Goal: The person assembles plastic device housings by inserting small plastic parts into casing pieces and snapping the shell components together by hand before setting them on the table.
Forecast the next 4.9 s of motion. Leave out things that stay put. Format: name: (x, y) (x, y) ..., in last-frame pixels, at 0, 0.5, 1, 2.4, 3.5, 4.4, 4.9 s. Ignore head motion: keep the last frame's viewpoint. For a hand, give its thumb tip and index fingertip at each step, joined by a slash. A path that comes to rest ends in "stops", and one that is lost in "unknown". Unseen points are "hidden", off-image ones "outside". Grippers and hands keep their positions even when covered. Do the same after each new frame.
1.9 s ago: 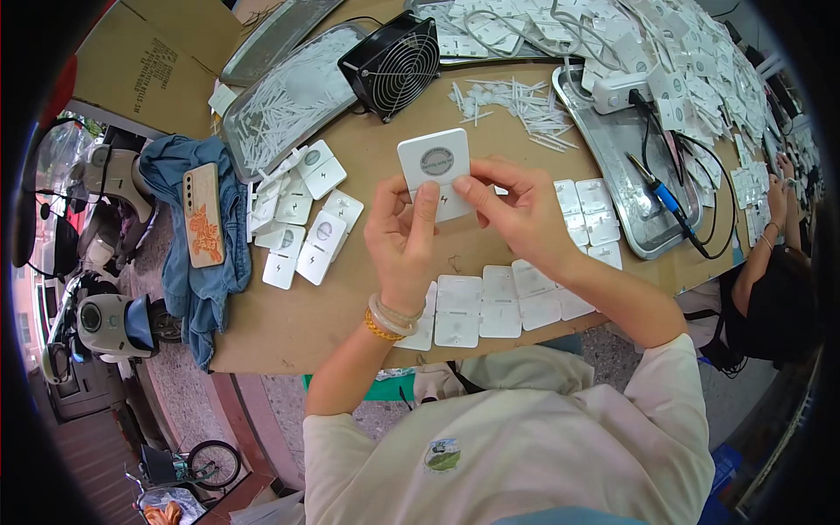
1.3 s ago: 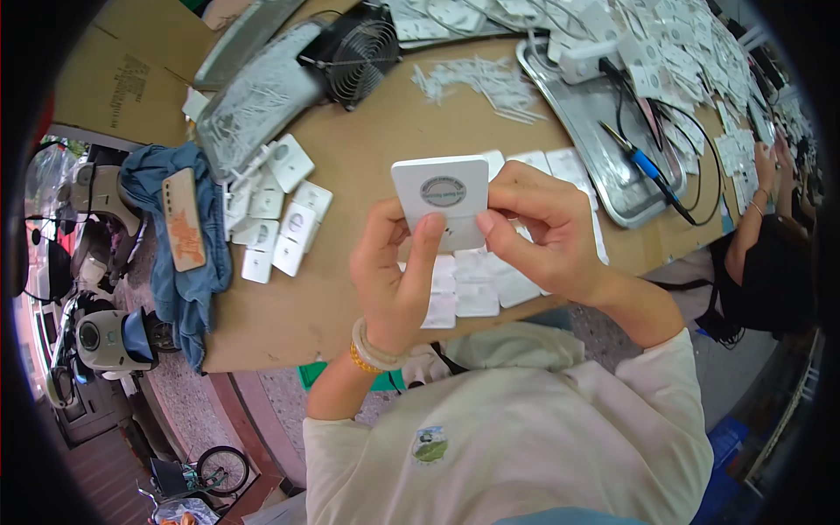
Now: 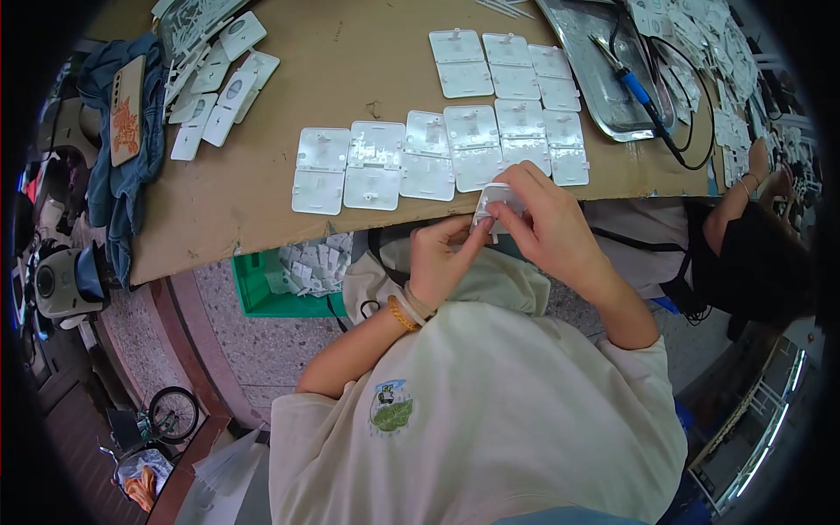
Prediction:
white plastic casing: (496, 207) (499, 203) (490, 202) (468, 169) (319, 16) (323, 19) (304, 17)
small white plastic insert: hidden hidden hidden hidden hidden outside (334, 8)
left hand: (486, 226)/(485, 218) (490, 221)/(494, 218) (487, 224)/(490, 223) (509, 244)/(455, 71) (320, 28)/(328, 8) (323, 16)/(318, 11) (330, 35)/(306, 16)
right hand: (498, 208)/(503, 191) (502, 213)/(506, 181) (510, 222)/(504, 218) (531, 220)/(523, 179) outside outside (349, 16)/(347, 3)

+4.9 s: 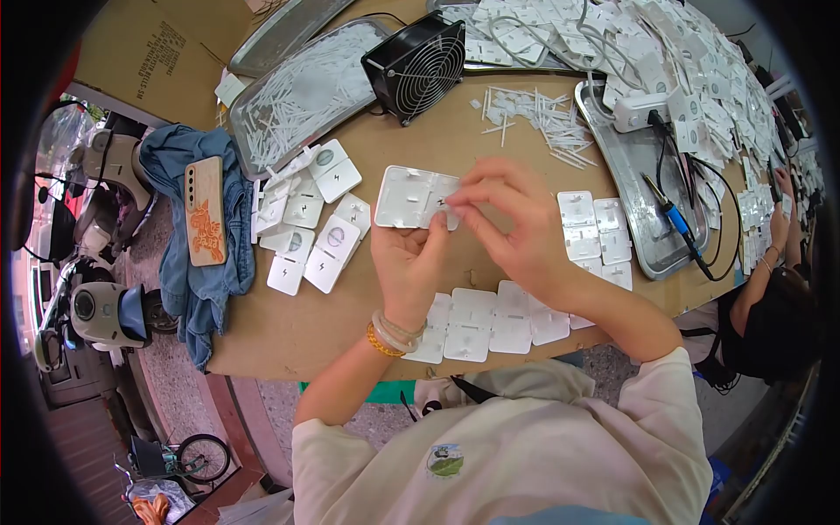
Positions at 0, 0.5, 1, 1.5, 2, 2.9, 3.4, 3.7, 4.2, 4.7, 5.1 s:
white plastic casing: (417, 199) (407, 204) (405, 210) (396, 211) (410, 218) (517, 239) (518, 267) stops
white plastic casing: (331, 253) (331, 253) (331, 253) (331, 253) (331, 253) (331, 253) (405, 232) (410, 222) (394, 198) (406, 216) (476, 201)
white plastic casing: (353, 214) (353, 214) (353, 214) (353, 214) (353, 214) (353, 214) (424, 200) (427, 194) (409, 164) stops
small white plastic insert: (449, 202) (433, 201) (432, 202) (427, 203) hidden hidden hidden hidden hidden hidden hidden
thin white plastic pin: hidden hidden hidden hidden hidden hidden hidden (493, 134) (491, 198) (465, 221) (467, 209)
left hand: (439, 216)/(412, 186) (435, 217)/(407, 197) (428, 217)/(399, 199) (428, 216)/(399, 196) (426, 219)/(393, 199) (426, 216)/(400, 169) (421, 261)/(392, 214) (419, 243)/(389, 208) (403, 231)/(373, 204) (404, 228)/(384, 210) (466, 227)/(459, 195)
right hand: (464, 213)/(462, 199) (445, 215)/(444, 205) (438, 213)/(448, 206) (438, 209)/(440, 200) (438, 205)/(446, 186) (508, 203)/(488, 202) (516, 125)/(513, 121) (516, 149)/(510, 138) (509, 214)/(493, 200) (499, 234)/(489, 221) (500, 243)/(492, 213)

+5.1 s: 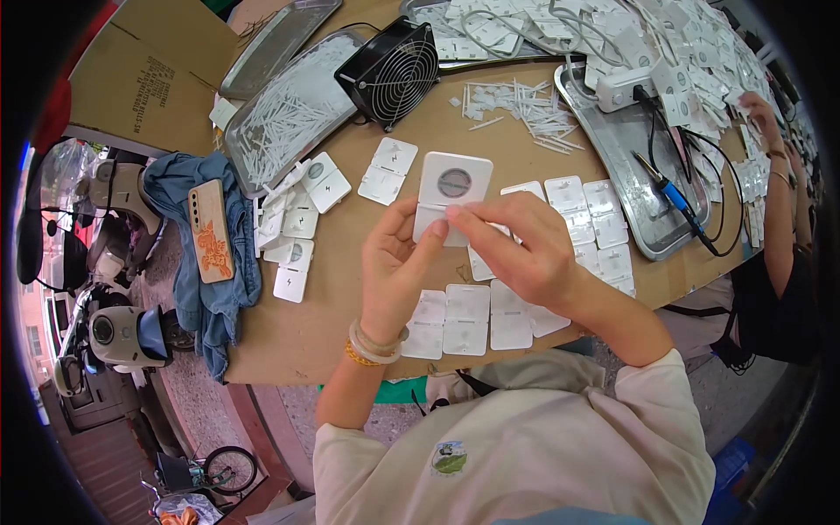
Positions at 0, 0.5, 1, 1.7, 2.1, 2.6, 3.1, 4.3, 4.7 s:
white plastic casing: (451, 198) (441, 208) (431, 205) (438, 201) (447, 228) (468, 237) (460, 199) (447, 200) (417, 206)
left hand: (443, 225)/(436, 194) (432, 228)/(426, 202) (424, 220)/(420, 195) (411, 218)/(411, 184) (447, 233)/(439, 217) (459, 246)/(460, 233) (431, 219)/(424, 209) (424, 231)/(417, 191) (425, 222)/(427, 183)
right hand: (478, 237)/(463, 209) (484, 239)/(459, 212) (459, 210)/(446, 200) (463, 213)/(450, 193) (479, 230)/(473, 213) (492, 237)/(493, 233) (484, 223)/(469, 194) (481, 206)/(456, 188) (457, 258)/(435, 224)

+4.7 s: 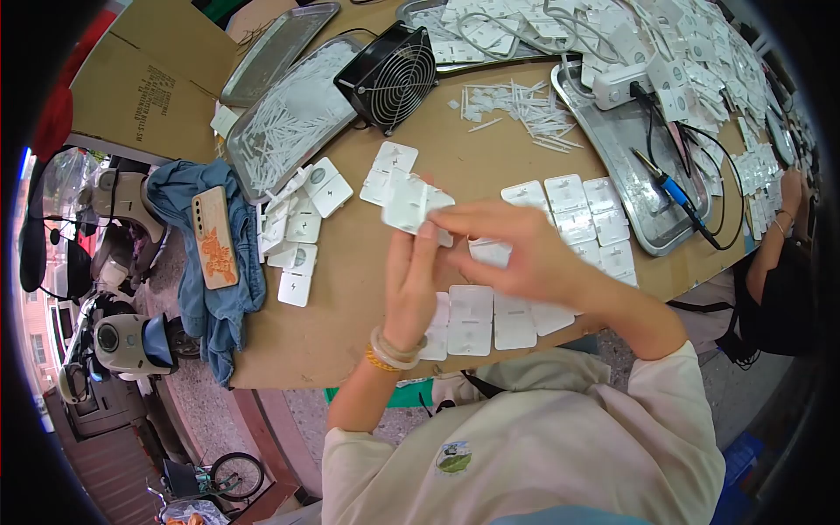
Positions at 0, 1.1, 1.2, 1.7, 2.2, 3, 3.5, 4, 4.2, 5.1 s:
white plastic casing: (417, 207) (412, 200) (411, 199) (398, 207) (394, 219) (379, 211) (440, 238) (440, 262) stops
white plastic casing: (388, 171) (388, 171) (388, 171) (388, 171) (388, 171) (388, 171) (388, 171) (388, 171) (389, 177) (407, 199)
small white plastic insert: hidden (447, 187) (447, 197) (422, 209) (418, 213) (421, 206) hidden hidden hidden hidden
left hand: (426, 223)/(427, 184) (415, 219)/(422, 196) (421, 222)/(421, 196) (422, 222)/(394, 192) (422, 233)/(394, 210) (408, 225)/(380, 193) (382, 265)/(369, 234) (402, 187)/(370, 167) (399, 191)/(369, 169) (398, 182)/(449, 173)
right hand: (459, 258)/(436, 225) (461, 189)/(453, 182) (456, 199)/(447, 188) (438, 215)/(437, 204) (436, 223)/(437, 212) (425, 220)/(417, 180) (453, 207)/(441, 193) (480, 170)/(469, 158) (506, 111)/(505, 108) (443, 166)/(435, 164)

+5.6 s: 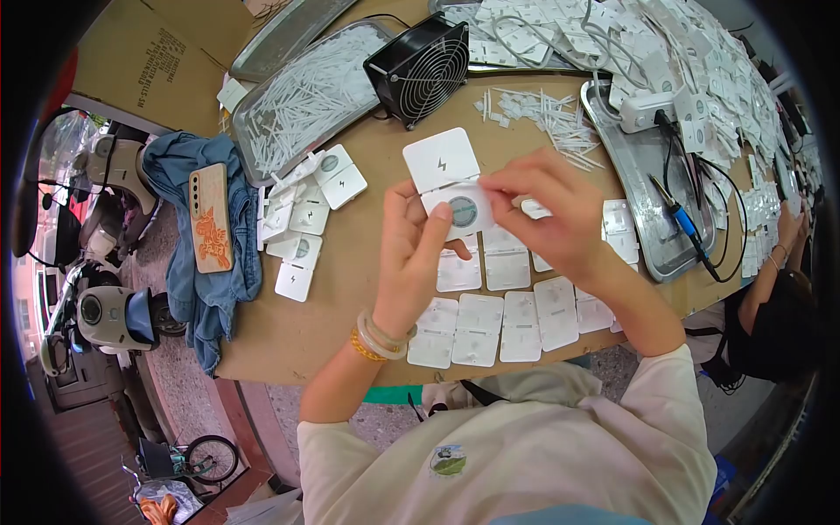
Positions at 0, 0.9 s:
white plastic casing: (449, 184) (465, 204)
left hand: (444, 203)/(434, 178) (450, 222)/(445, 198)

